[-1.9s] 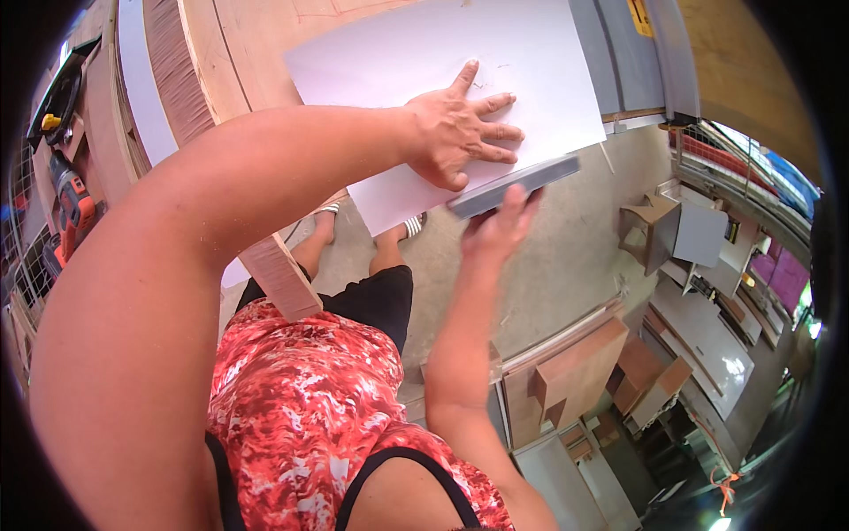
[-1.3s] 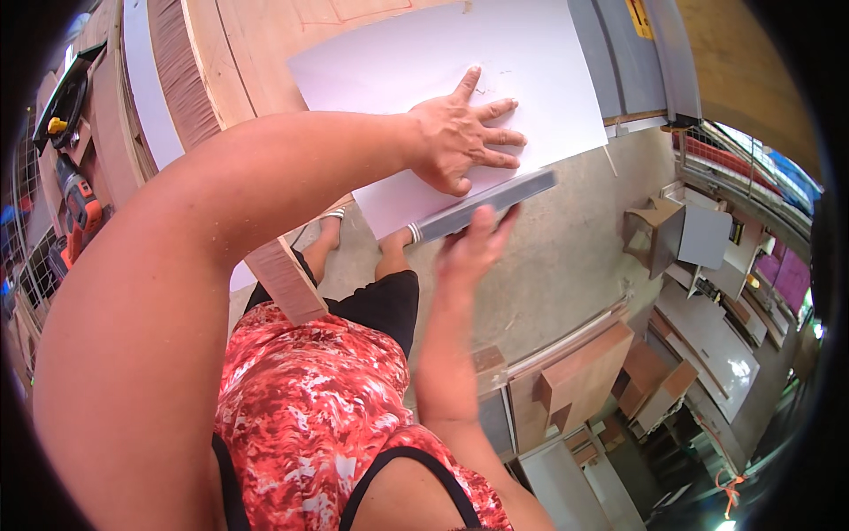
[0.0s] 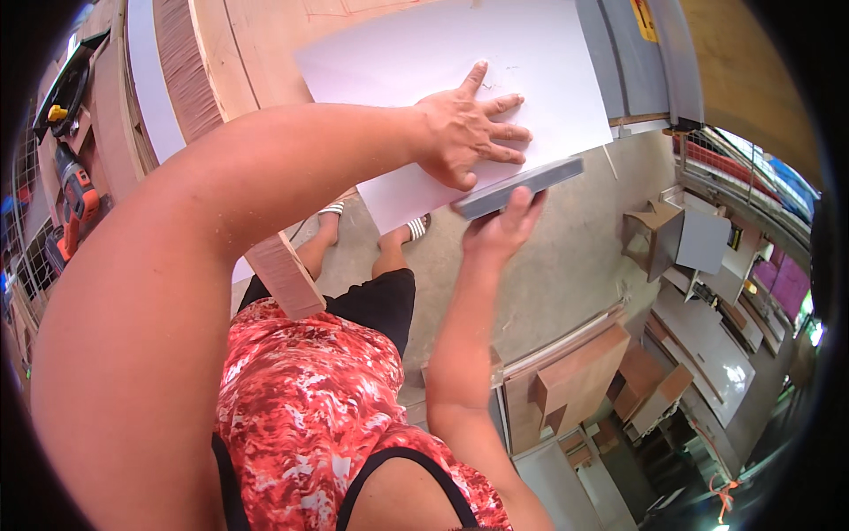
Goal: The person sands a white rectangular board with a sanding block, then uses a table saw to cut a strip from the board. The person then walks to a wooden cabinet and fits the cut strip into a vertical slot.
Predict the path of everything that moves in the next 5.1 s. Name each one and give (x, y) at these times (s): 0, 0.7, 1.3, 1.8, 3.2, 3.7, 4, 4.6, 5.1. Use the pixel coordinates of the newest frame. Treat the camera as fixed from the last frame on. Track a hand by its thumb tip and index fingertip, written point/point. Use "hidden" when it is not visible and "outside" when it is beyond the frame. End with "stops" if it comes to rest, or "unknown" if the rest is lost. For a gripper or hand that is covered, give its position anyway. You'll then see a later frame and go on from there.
gray sanding block: (519, 187) (532, 178) (452, 214) (470, 199) (432, 214) (475, 196) (465, 202) (426, 222) (466, 203)
left hand: (465, 170)/(518, 158) (467, 168)/(515, 155) (428, 180)/(476, 162) (435, 177)/(481, 161) stops
right hand: (511, 195)/(528, 181) (540, 187)/(548, 181) (454, 226)/(482, 202) (466, 213)/(490, 186) (444, 224)/(469, 200) (479, 208)/(493, 186) (470, 211)/(489, 188) (443, 229)/(468, 203) (478, 212)/(499, 185)

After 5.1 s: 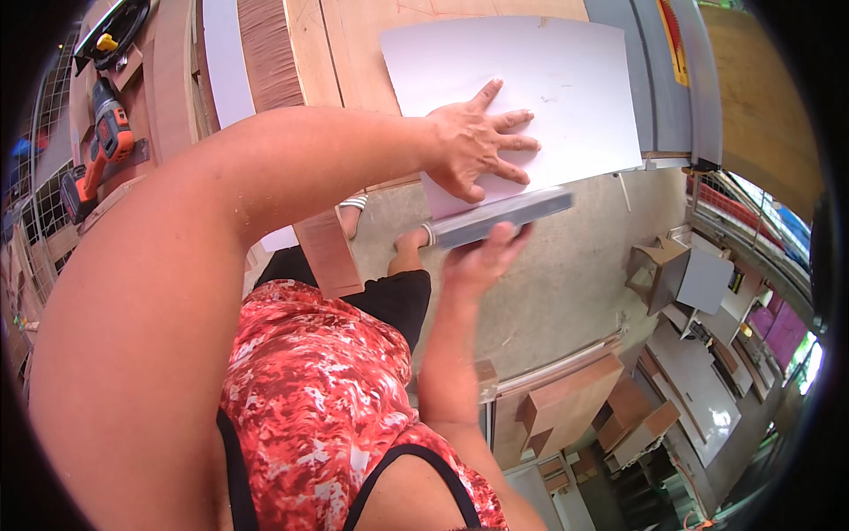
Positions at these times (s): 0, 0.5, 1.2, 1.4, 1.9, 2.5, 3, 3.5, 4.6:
gray sanding block: (501, 218) (522, 211) (527, 214) (462, 235) (505, 217) (479, 225) (473, 225) (530, 208) (542, 202)
right hand: (516, 227)/(531, 206) (523, 223)/(533, 206) (525, 226)/(535, 207) (481, 243)/(498, 221) (519, 228)/(528, 210) (489, 237)/(508, 220) (498, 234)/(512, 215) (530, 222)/(540, 207) (536, 213)/(545, 202)

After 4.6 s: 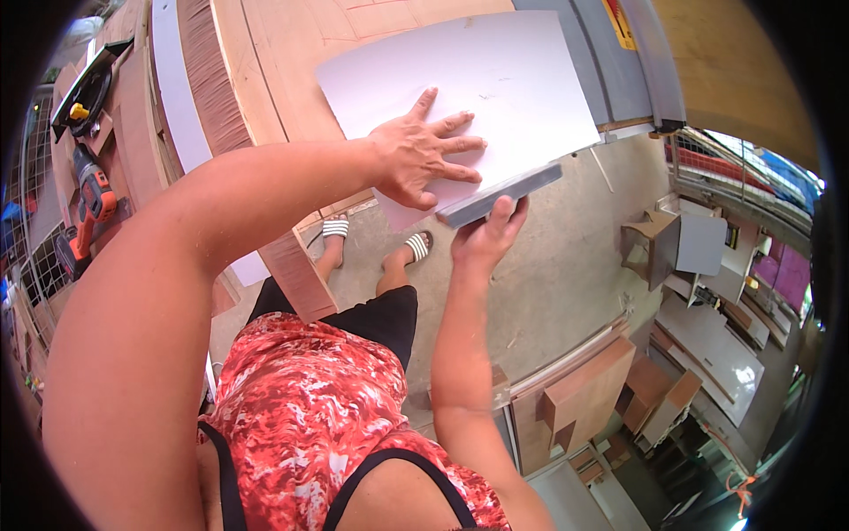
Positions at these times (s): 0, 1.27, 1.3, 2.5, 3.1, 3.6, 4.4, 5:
gray sanding block: (501, 195) (511, 224) (511, 219) (522, 199) (524, 199) (504, 204) (494, 283) (485, 252)
right hand: (494, 206)/(507, 195) (517, 229)/(530, 220) (516, 226)/(530, 216) (532, 204)/(544, 188) (534, 205)/(546, 187) (520, 207)/(532, 192) (506, 292)/(512, 274) (492, 263)/(505, 236)

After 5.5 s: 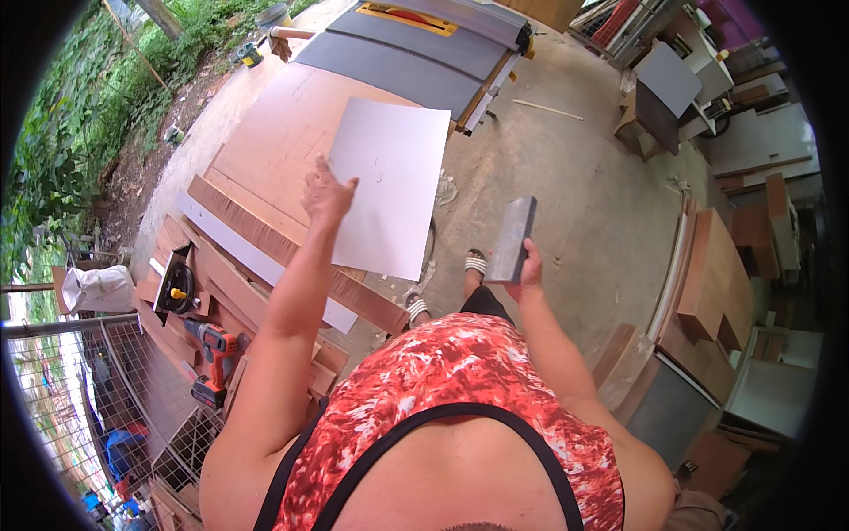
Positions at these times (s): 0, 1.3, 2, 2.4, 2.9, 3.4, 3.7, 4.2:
white rectangular board: (385, 183) (341, 125) (341, 89) (344, 97) (355, 94) (361, 90) (364, 90) (368, 97)
gray sanding block: (512, 239) (585, 236) (592, 224) (597, 229) (599, 239) (595, 246) (595, 247) (590, 255)
left hand: (352, 180)/(320, 162) (284, 172)/(285, 172) (303, 146)/(321, 146) (317, 148)/(339, 147) (322, 144)/(338, 143) (328, 140)/(343, 139) (329, 140)/(344, 138) (326, 148)/(346, 150)
right hand: (525, 236)/(505, 230) (587, 225)/(579, 231) (598, 217)/(583, 224) (601, 220)/(589, 229) (603, 234)/(591, 240) (598, 235)/(588, 242) (597, 237)/(588, 243) (593, 243)/(583, 250)

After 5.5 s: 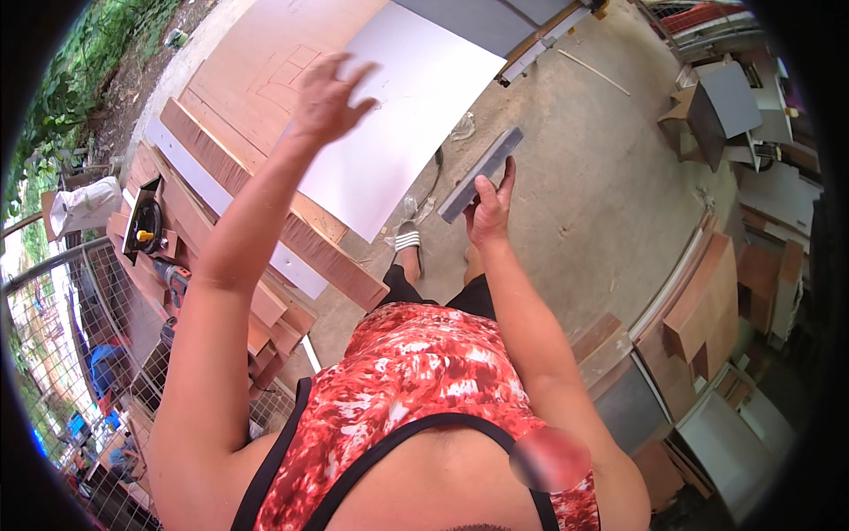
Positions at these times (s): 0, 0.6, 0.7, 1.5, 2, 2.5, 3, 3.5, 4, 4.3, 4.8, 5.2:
gray sanding block: (480, 174) (452, 181) (456, 177) (475, 150) (474, 149) (446, 187) (480, 141) (486, 141) (450, 186) (465, 164) (453, 173) (482, 137)
left hand: (372, 100)/(374, 67) (435, 154)/(457, 123) stops
right hand: (481, 179)/(505, 157) (450, 180)/(471, 146) (454, 175)/(473, 142) (466, 150)/(477, 122) (465, 153)/(480, 126) (451, 168)/(467, 136) (474, 143)/(474, 124) (485, 139)/(480, 121) (459, 165)/(468, 137) (468, 153)/(477, 128) (456, 157)/(472, 128) (480, 126)/(484, 107)

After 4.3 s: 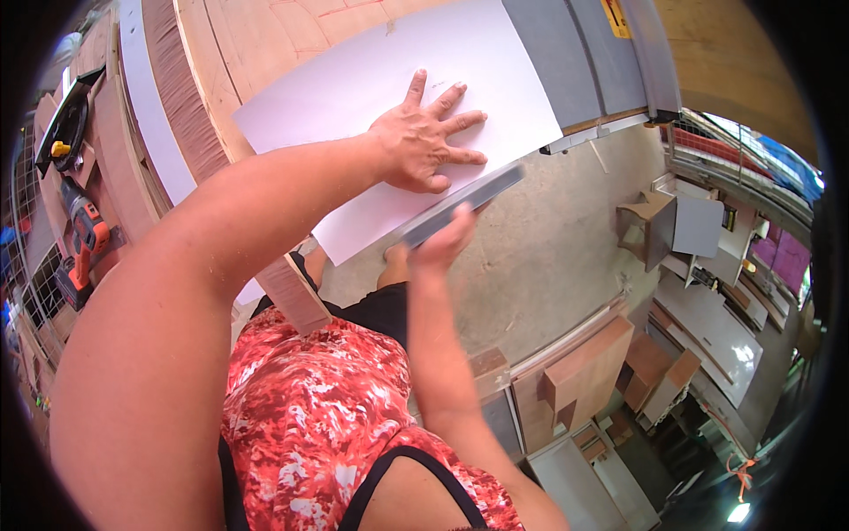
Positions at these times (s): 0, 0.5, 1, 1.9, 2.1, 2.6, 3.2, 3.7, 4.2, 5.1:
white rectangular board: (400, 118) (401, 118) (401, 117) (401, 117) (400, 117) (402, 117) (401, 116) (400, 115) (409, 100) (412, 58)
gray sanding block: (462, 207) (447, 212) (492, 187) (463, 207) (481, 194) (485, 190) (461, 201) (498, 174) (484, 353) (478, 332)
right hand: (474, 202)/(490, 173) (462, 202)/(487, 173) (501, 181)/(509, 155) (479, 199)/(495, 170) (480, 195)/(487, 167) (484, 194)/(494, 167) (471, 199)/(487, 170) (510, 184)/(514, 162) (501, 357)/(483, 343) (494, 342)/(481, 323)

